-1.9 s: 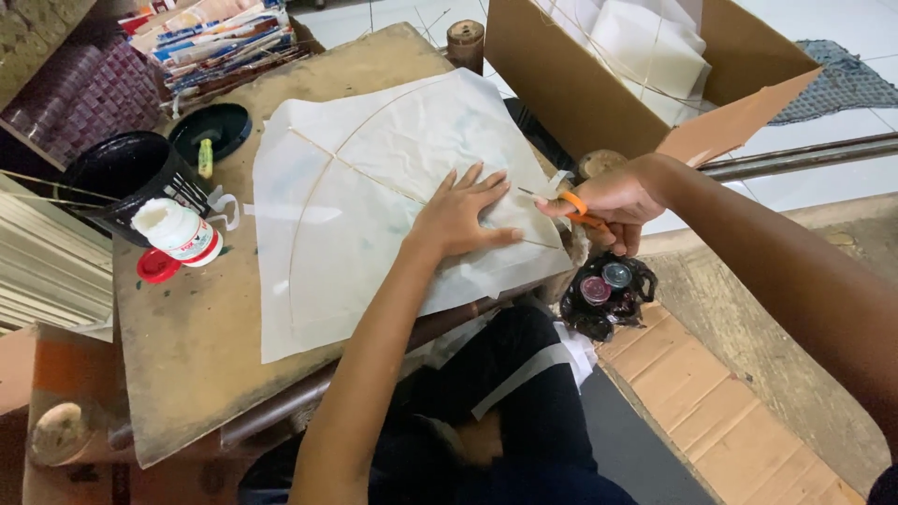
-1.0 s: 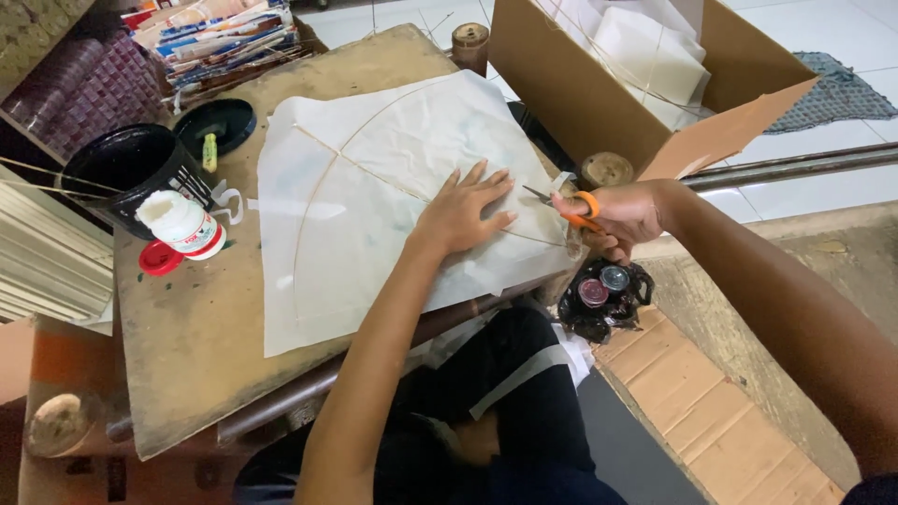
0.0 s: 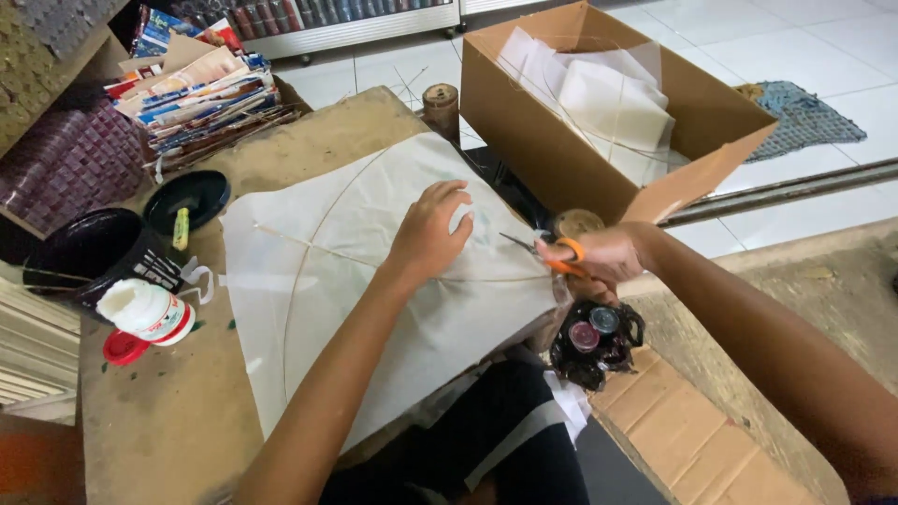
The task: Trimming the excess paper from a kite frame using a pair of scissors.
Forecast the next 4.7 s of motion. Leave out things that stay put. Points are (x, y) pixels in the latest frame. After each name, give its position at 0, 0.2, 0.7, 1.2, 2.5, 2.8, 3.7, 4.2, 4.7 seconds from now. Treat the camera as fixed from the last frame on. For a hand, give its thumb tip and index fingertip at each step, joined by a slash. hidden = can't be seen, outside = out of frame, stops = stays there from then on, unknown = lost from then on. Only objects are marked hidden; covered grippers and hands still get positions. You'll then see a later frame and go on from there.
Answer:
orange-handled scissors: (553, 255) (555, 247) (551, 234) (550, 228) (553, 220) (558, 225) (554, 226) stops
left hand: (468, 217)/(470, 205) (476, 216)/(482, 192) (476, 247)/(473, 216) (473, 242)/(471, 214) (468, 222)/(467, 218) (475, 227)/(475, 218) stops
right hand: (530, 251)/(570, 275) (538, 242)/(575, 268) (531, 241)/(582, 258) (527, 240)/(586, 263) (535, 224)/(594, 248) (538, 226)/(593, 250) (543, 248)/(608, 249) (543, 243)/(601, 249) (532, 236)/(591, 248)

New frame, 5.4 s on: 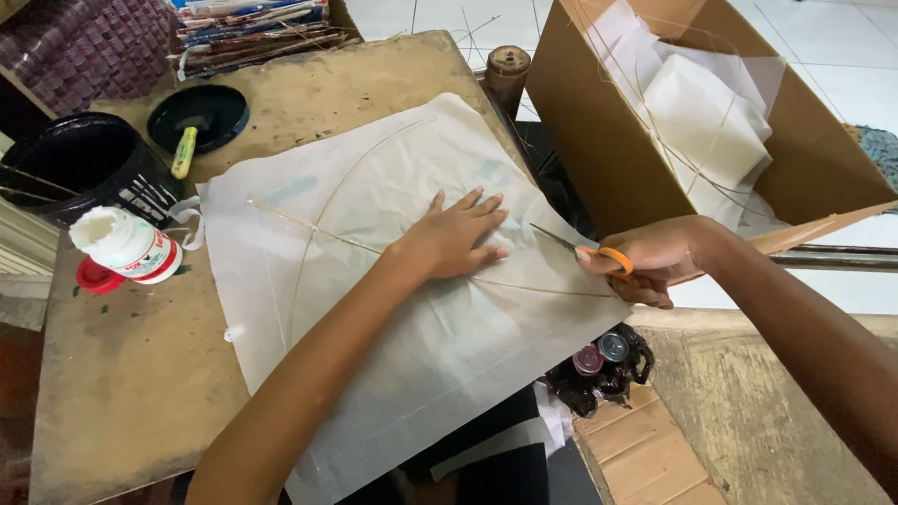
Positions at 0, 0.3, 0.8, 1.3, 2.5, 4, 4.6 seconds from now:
orange-handled scissors: (595, 254) (591, 251) (588, 248) (581, 241) (579, 243) (568, 230) (562, 227)
right hand: (572, 266)/(633, 293) (567, 259)/(621, 291) (564, 253)/(619, 281) (558, 248)/(610, 270) (557, 258)/(606, 278) (544, 236)/(586, 256) (539, 238)/(586, 257)

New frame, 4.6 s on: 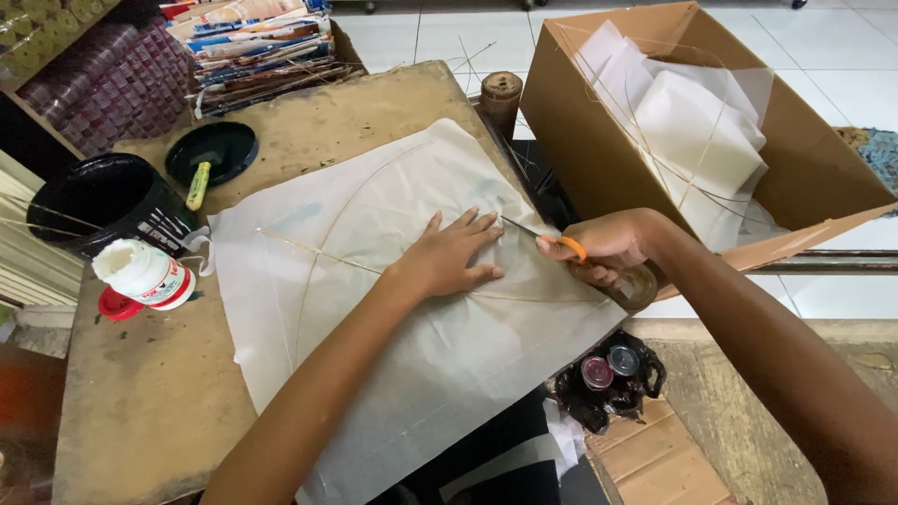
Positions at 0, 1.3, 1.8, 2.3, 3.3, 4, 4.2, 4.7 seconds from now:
orange-handled scissors: (557, 243) (548, 236) (539, 226) (536, 226) (628, 252) (363, 289) (344, 277) (349, 231)
white paper kite with bamboo frame: (407, 289) (405, 292) (408, 293) (409, 288) (377, 307) (395, 304) (392, 304) (390, 263)
left hand: (505, 269)/(505, 231) (506, 267)/(504, 228) (501, 266)/(501, 228) (487, 262)/(484, 226) (307, 351)/(318, 281) (306, 322)/(311, 332) (275, 312)/(267, 324) (260, 297)/(253, 309)
right hand: (534, 254)/(582, 271) (514, 242)/(561, 264) (509, 241)/(558, 255) (512, 255)/(572, 258) (600, 293)/(594, 322) (313, 308)/(334, 300) (294, 295)/(328, 282) (299, 237)/(332, 219)

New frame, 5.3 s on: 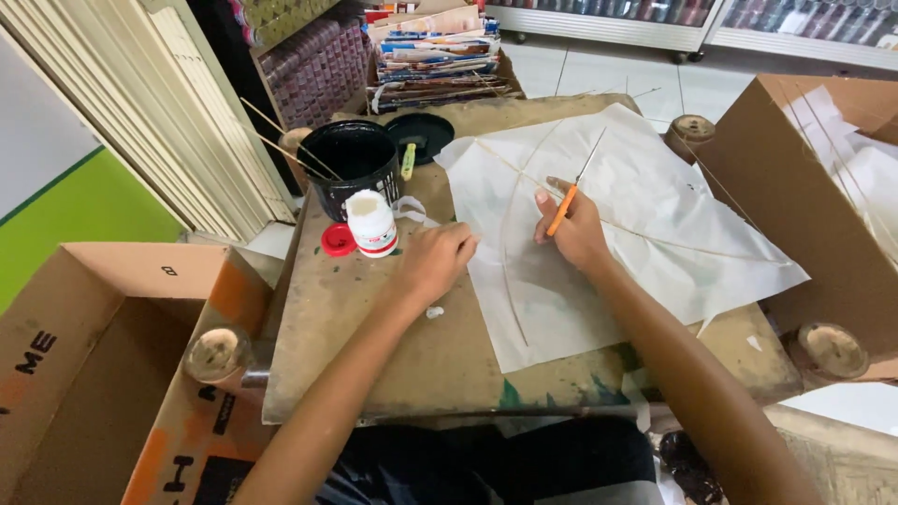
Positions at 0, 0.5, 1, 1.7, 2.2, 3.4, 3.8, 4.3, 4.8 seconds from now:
orange-handled scissors: (571, 194) (577, 174) (572, 178) (561, 227) (586, 295) (582, 365) (563, 385) (557, 383) (564, 387)
white paper kite with bamboo frame: (596, 231) (610, 214) (604, 212) (608, 218) (613, 233) (615, 235) (610, 234) (613, 244) (612, 242)
left hand: (469, 237)/(458, 254) (470, 232)/(470, 230) (479, 224)/(474, 229) (478, 266)/(481, 262) (494, 316)/(488, 304) (499, 315)/(506, 313) (485, 316)/(490, 313) (491, 330)/(497, 330) (492, 331)/(484, 327)
right hand: (536, 190)/(548, 184) (545, 169)/(555, 163) (539, 181)/(541, 162) (530, 236)/(521, 220) (552, 305)/(538, 295) (575, 345)/(550, 403) (549, 350)/(571, 438) (549, 362)/(561, 427) (557, 359)/(577, 448)

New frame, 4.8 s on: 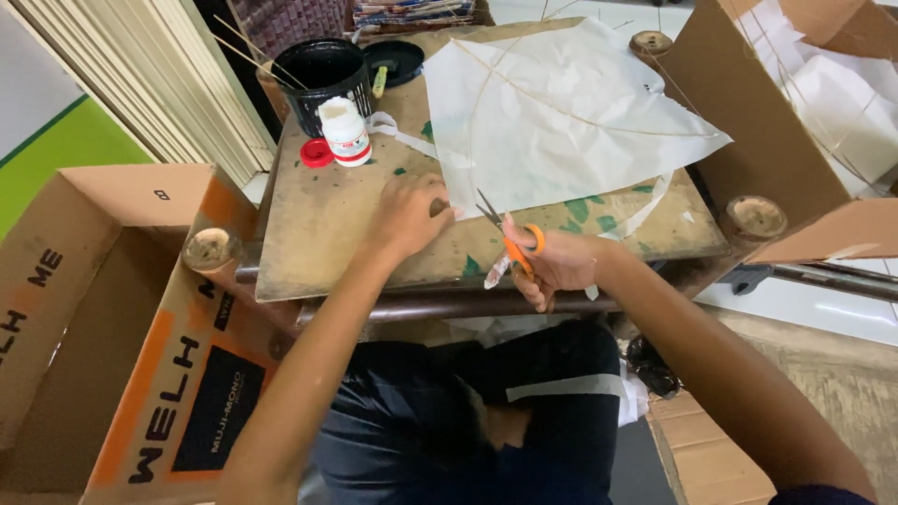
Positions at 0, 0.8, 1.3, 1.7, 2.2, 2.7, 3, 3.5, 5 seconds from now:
orange-handled scissors: (511, 240) (509, 230) (520, 224) (525, 221) (523, 219) (521, 220) (519, 220) (513, 221) (512, 243)
left hand: (453, 210)/(447, 209) (477, 212)/(461, 211) (471, 207)/(456, 218) (480, 226)/(463, 189) (470, 202)/(468, 205) (473, 191)/(473, 179) (467, 200)/(469, 183) (463, 212)/(434, 156) (455, 209)/(446, 172)
right hand: (503, 213)/(525, 294) (500, 199)/(511, 278) (509, 195)/(516, 269) (514, 187)/(521, 263) (515, 194)/(527, 265) (511, 195)/(526, 267) (512, 196)/(527, 267) (503, 199)/(512, 269) (497, 214)/(527, 298)

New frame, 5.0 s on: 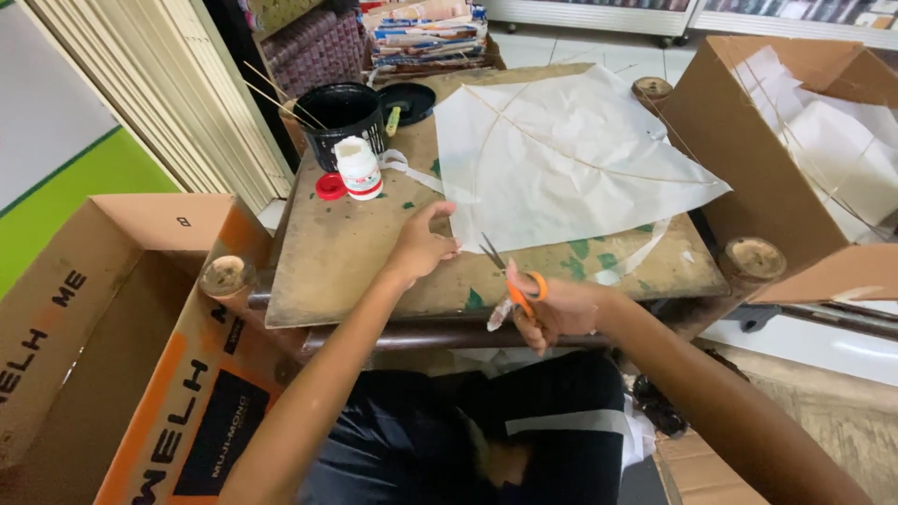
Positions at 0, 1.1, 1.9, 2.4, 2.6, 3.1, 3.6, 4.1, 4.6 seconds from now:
orange-handled scissors: (514, 281) (495, 270) (495, 273) (495, 270) (491, 266) (497, 274) (497, 272) (495, 271) (492, 265)
right hand: (500, 252)/(527, 334) (475, 244)/(504, 313) (477, 256)/(500, 309) (481, 257)/(503, 304) (471, 246)/(499, 305) (482, 257)/(518, 311) (480, 264)/(484, 291) (475, 258)/(481, 297) (471, 244)/(501, 303)

